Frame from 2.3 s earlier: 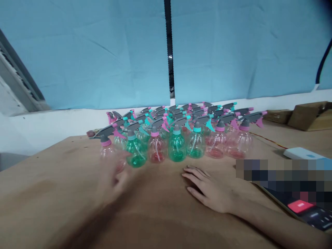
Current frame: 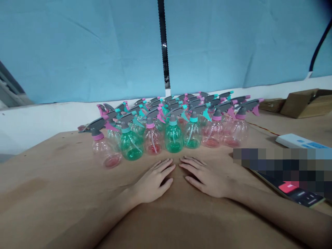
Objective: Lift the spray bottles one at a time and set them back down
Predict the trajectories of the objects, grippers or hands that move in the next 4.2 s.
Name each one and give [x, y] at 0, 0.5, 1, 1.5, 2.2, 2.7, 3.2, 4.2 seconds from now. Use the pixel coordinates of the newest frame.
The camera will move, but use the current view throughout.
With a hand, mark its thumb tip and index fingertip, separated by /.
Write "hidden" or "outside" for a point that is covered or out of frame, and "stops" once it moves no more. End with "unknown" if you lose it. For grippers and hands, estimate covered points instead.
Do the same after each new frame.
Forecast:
green spray bottle with grey head and teal trigger: hidden hidden hidden hidden hidden hidden [138, 115] [151, 109]
left hand: [172, 179]/[176, 166] [147, 128]/[153, 126] [135, 113]/[135, 113] [132, 107]/[131, 106] [132, 106]/[133, 102] [138, 110]/[138, 108] [143, 105]/[143, 103] [135, 77]/[135, 72]
right hand: [187, 179]/[179, 166] [188, 179]/[181, 174] [188, 179]/[180, 174] [188, 179]/[179, 174] [187, 178]/[180, 173] [188, 178]/[179, 174] [187, 178]/[178, 173] [193, 161]/[189, 148]

